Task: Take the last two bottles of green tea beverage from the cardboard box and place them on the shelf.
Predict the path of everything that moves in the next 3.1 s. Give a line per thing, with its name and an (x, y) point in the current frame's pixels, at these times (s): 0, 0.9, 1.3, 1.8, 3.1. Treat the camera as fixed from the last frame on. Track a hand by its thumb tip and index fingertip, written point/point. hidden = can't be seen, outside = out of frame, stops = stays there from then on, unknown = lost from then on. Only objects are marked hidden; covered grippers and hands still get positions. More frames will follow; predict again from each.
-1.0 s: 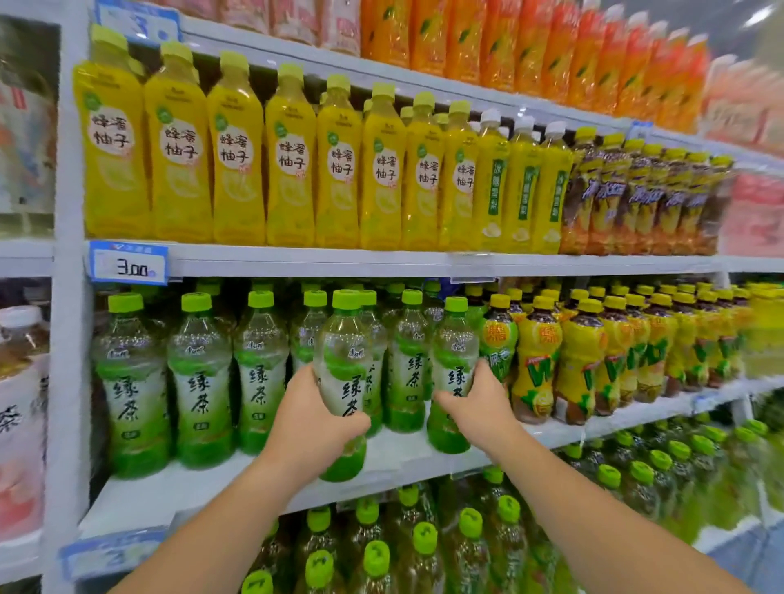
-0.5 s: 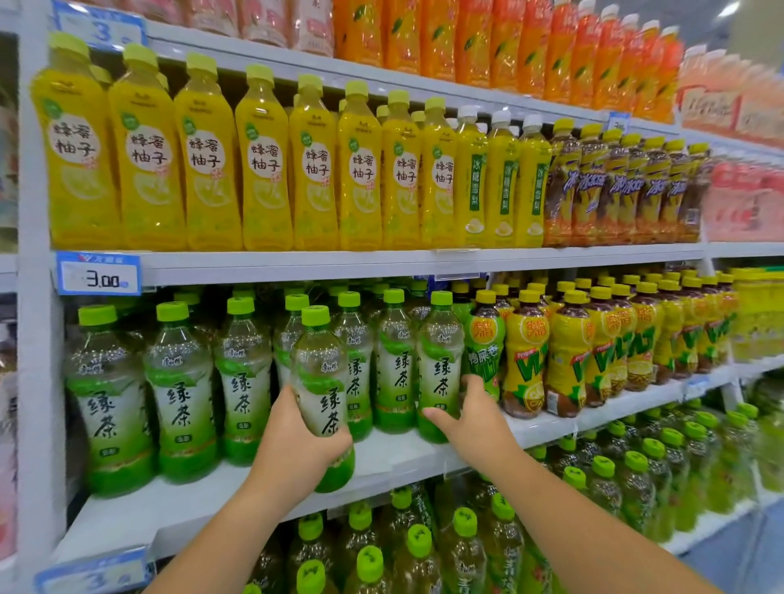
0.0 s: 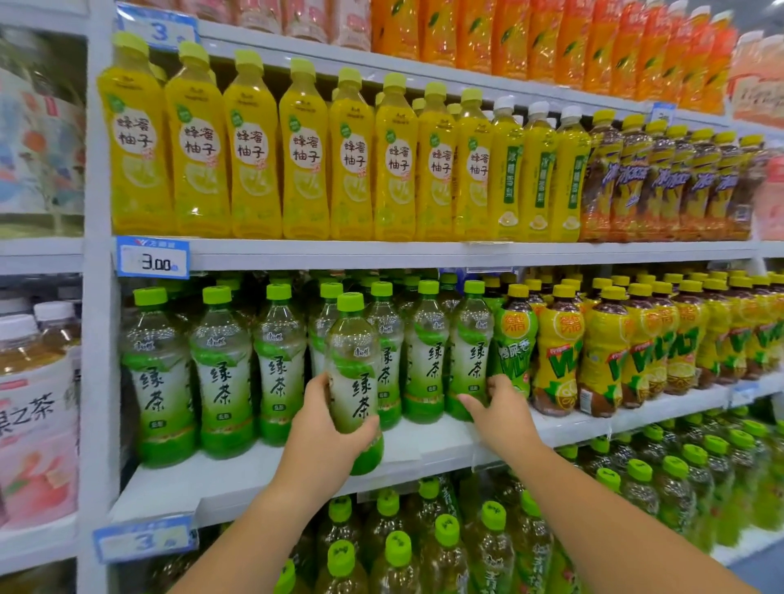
green tea bottle with green cap: (354, 383) (347, 381) (230, 397) (152, 401) (153, 400)
left hand: (378, 417)/(342, 373) (367, 422)/(346, 396) (243, 439)/(238, 401) (162, 444)/(141, 416) (130, 459)/(114, 435)
right hand: (461, 392)/(484, 381) (381, 383)/(381, 368) (223, 401)/(230, 394) (148, 406)/(151, 409) (157, 437)/(171, 419)

